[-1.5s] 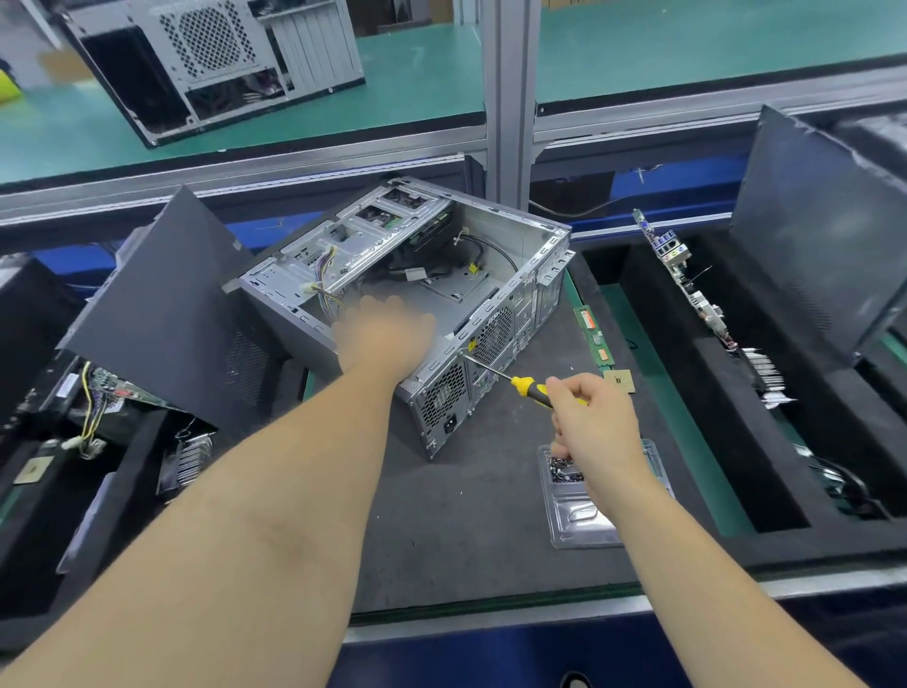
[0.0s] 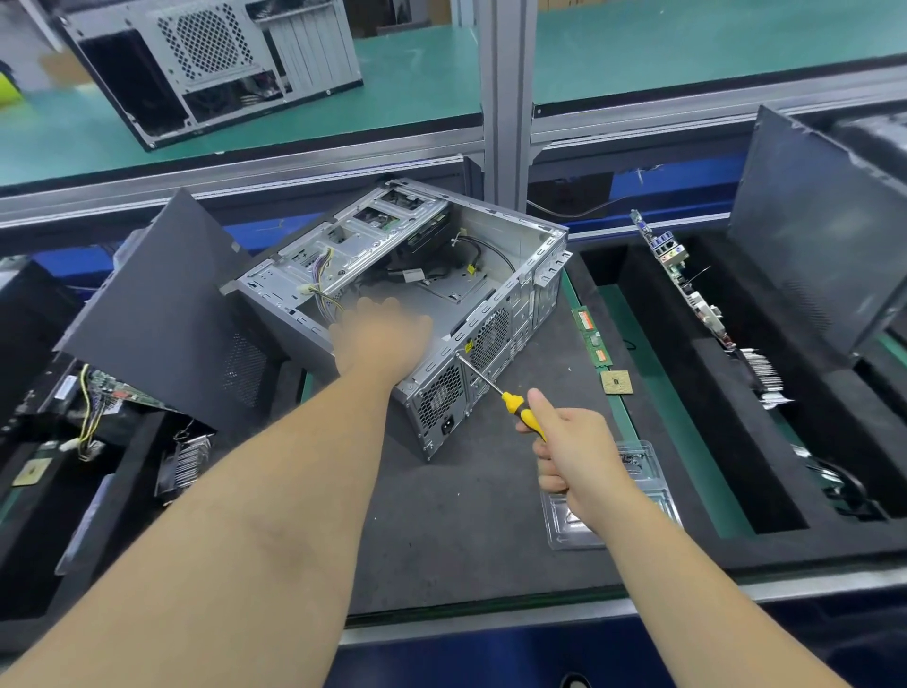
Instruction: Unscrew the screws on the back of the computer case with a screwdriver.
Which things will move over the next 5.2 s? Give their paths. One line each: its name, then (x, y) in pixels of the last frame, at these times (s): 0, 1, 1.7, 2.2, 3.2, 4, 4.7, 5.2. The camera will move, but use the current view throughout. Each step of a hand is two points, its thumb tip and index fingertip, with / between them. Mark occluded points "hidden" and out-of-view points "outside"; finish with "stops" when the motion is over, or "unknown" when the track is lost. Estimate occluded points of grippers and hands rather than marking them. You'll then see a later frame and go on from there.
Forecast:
right hand: (531, 392)/(518, 434) (530, 384)/(526, 409) (523, 390)/(543, 423) (536, 376)/(523, 406) (518, 403)/(547, 432) (532, 385)/(542, 418) (515, 395)/(529, 410) (531, 382)/(518, 413)

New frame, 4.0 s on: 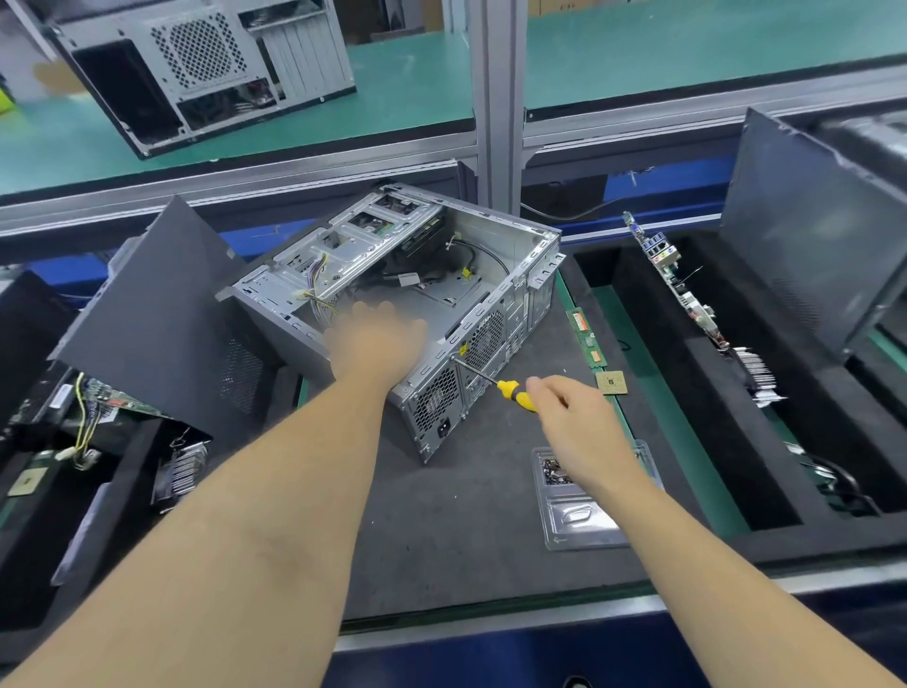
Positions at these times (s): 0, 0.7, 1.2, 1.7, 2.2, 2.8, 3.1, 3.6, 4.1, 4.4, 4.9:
right hand: (527, 387)/(537, 419) (510, 397)/(524, 412) (526, 384)/(513, 415) (535, 393)/(546, 408) (520, 386)/(524, 404) (509, 400)/(509, 403) (540, 384)/(538, 392) (541, 392)/(542, 392) (532, 397)/(531, 391) (549, 386)/(541, 411) (536, 397)/(528, 413)

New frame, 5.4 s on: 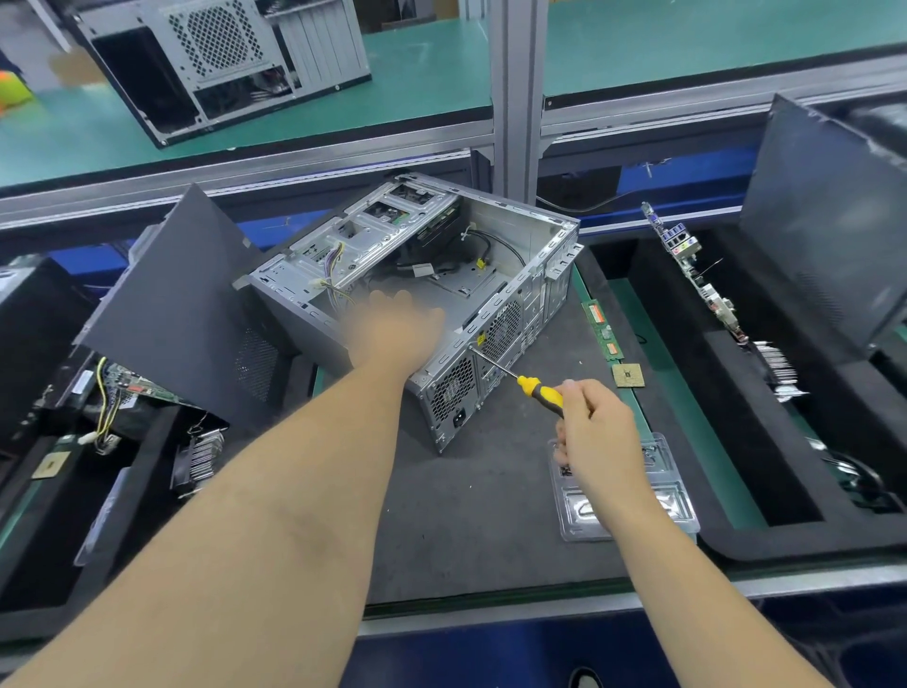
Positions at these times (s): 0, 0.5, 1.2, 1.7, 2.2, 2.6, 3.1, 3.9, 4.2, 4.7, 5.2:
right hand: (568, 384)/(555, 412) (565, 379)/(550, 402) (559, 384)/(554, 390) (545, 398)/(542, 394) (560, 388)/(550, 405) (550, 401)/(540, 401) (556, 400)/(549, 420) (555, 396)/(545, 414) (544, 407)/(541, 393) (552, 404)/(544, 407) (574, 399)/(553, 409)

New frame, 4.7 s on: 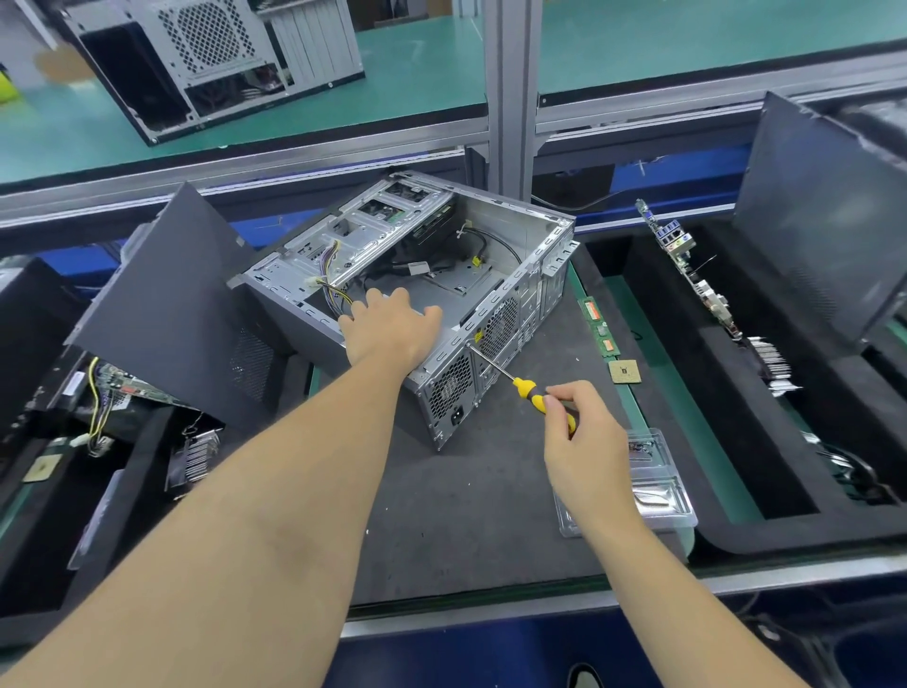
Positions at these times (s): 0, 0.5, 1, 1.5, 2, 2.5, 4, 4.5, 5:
yellow and black screwdriver: (527, 389) (529, 390) (533, 382) (532, 379) (536, 378) (537, 375) stops
left hand: (424, 309)/(402, 311) (423, 309)/(402, 311) (423, 309)/(402, 310) (422, 309)/(401, 311) (422, 309)/(402, 309) (417, 302)/(406, 306) (478, 351)/(484, 345) (484, 341)/(487, 340) (482, 340)/(486, 340)
right hand: (551, 401)/(543, 403) (572, 395)/(551, 405) (572, 374)/(558, 380) (549, 396)/(553, 381) (563, 388)/(553, 385) (566, 380)/(556, 386) (567, 364)/(561, 369) (543, 370)/(560, 350) (545, 378)/(556, 356)

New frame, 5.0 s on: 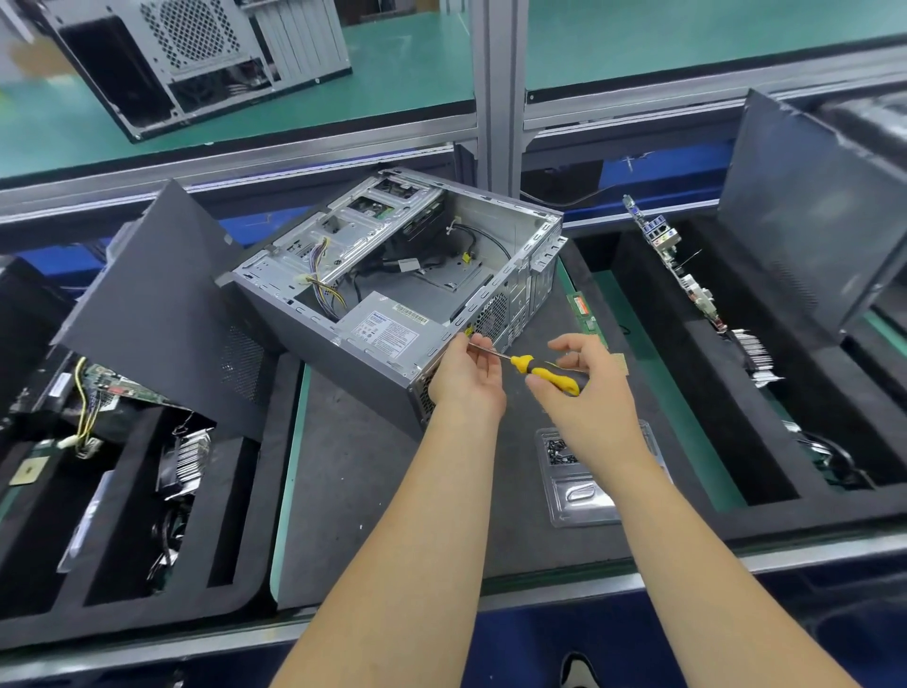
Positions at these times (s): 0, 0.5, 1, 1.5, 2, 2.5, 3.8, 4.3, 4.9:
yellow and black screwdriver: (527, 365) (527, 368) (538, 370) (635, 370) (532, 402) (521, 416) (518, 421) stops
left hand: (472, 336)/(476, 335) (473, 337)/(477, 334) (478, 346)/(478, 341) (580, 443)/(577, 430) (448, 282)/(451, 280) (422, 309)/(412, 313) stops
right hand: (534, 373)/(545, 350) (545, 359)/(545, 363) (565, 373)/(565, 369) (671, 372)/(661, 375) (560, 399)/(550, 407) (540, 412)/(535, 420) (535, 420)/(530, 425) stops

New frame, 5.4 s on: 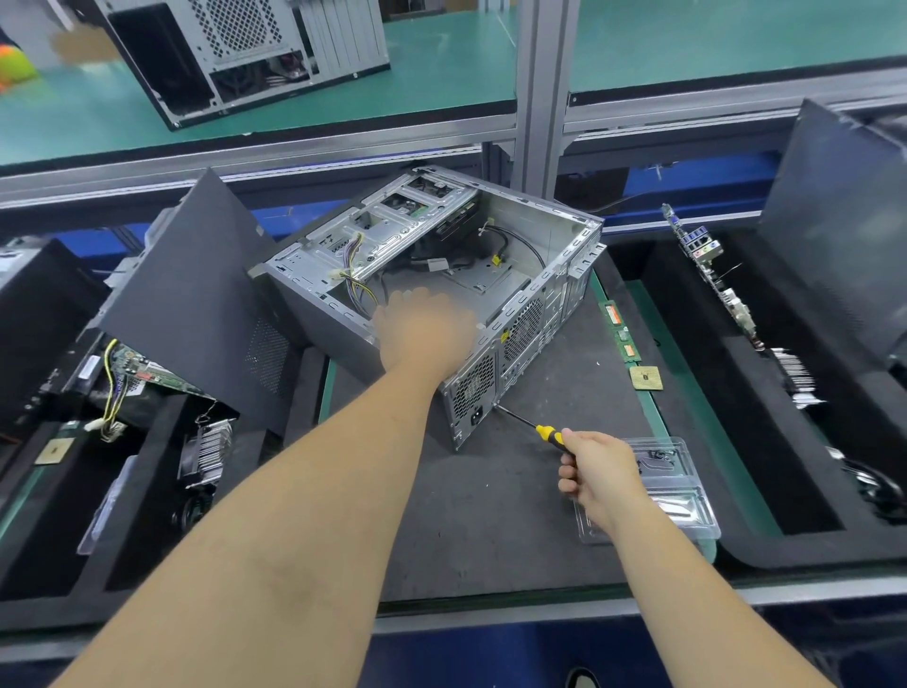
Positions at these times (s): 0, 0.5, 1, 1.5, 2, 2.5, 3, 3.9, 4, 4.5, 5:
left hand: (456, 310)/(446, 319) (456, 312)/(436, 317) (458, 313)/(438, 324) (459, 316)/(438, 326) (463, 319)/(443, 328) (461, 316)/(445, 330) (460, 315)/(448, 330) (464, 324)/(446, 337) (464, 323)/(445, 336) (463, 326)/(454, 339) (463, 325)/(454, 340)
right hand: (561, 437)/(556, 443) (561, 413)/(561, 449) (541, 423)/(572, 452) (538, 420)/(556, 441) (542, 422)/(548, 451) (538, 430)/(571, 461) (539, 434)/(561, 440) (575, 429)/(575, 452) (564, 429)/(564, 442) (578, 434)/(563, 459) (558, 444)/(558, 434)

